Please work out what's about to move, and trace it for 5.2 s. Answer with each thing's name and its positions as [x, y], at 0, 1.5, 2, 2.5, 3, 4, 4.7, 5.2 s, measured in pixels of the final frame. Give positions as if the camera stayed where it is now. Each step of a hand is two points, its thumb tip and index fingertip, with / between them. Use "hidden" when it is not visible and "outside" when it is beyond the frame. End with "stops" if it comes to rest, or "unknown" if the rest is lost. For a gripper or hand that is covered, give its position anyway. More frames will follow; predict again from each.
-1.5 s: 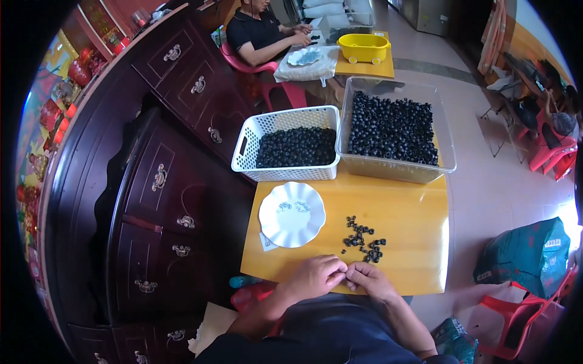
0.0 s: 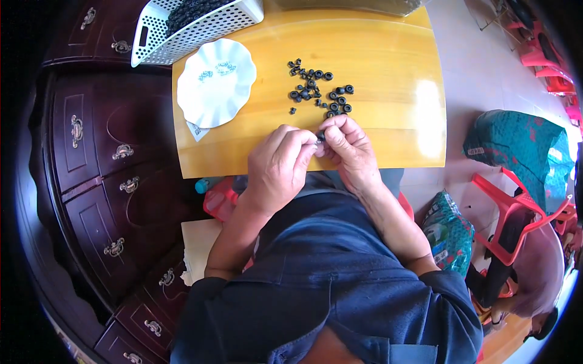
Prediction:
small black plastic wheel: [322, 136] [314, 143] [315, 146] [318, 142] [313, 145] [316, 136] stops
tiny black plastic plug: [292, 111] [292, 111] [292, 111] [292, 111] [292, 111] hidden [309, 139] [309, 142]
left hand: [312, 145]/[310, 140] [309, 145]/[305, 141] [310, 147]/[310, 140] [311, 146]/[313, 144] [309, 146]/[303, 141] [286, 126]/[286, 123] [308, 143]/[303, 138] [304, 143]/[302, 138]
right hand: [332, 128]/[323, 127] [323, 133]/[316, 137] [322, 136]/[315, 140] [325, 131]/[318, 136] [320, 140]/[309, 139] [327, 133]/[312, 129] [324, 138]/[312, 132] [323, 139]/[313, 133]

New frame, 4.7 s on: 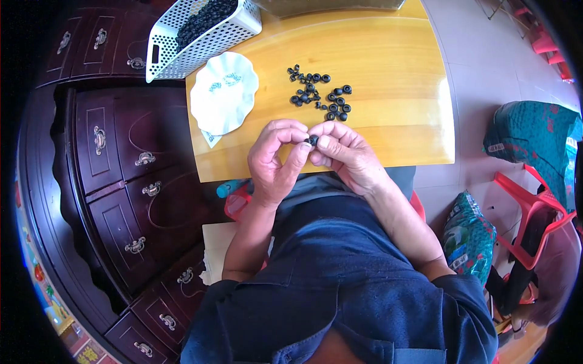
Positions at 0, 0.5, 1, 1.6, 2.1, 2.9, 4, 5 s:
left hand: [306, 144]/[301, 140] [303, 145]/[300, 140] [302, 148]/[300, 143] [311, 159]/[316, 135] [317, 145]/[318, 134] [316, 136]/[319, 125] [198, 64]/[198, 55] [222, 92]/[220, 91]
right hand: [322, 138]/[312, 134] [322, 140]/[313, 134] [322, 140]/[312, 136] [321, 145]/[312, 147] [325, 138]/[321, 152] [330, 134]/[322, 144] [326, 134]/[319, 138] [317, 139]/[308, 140]

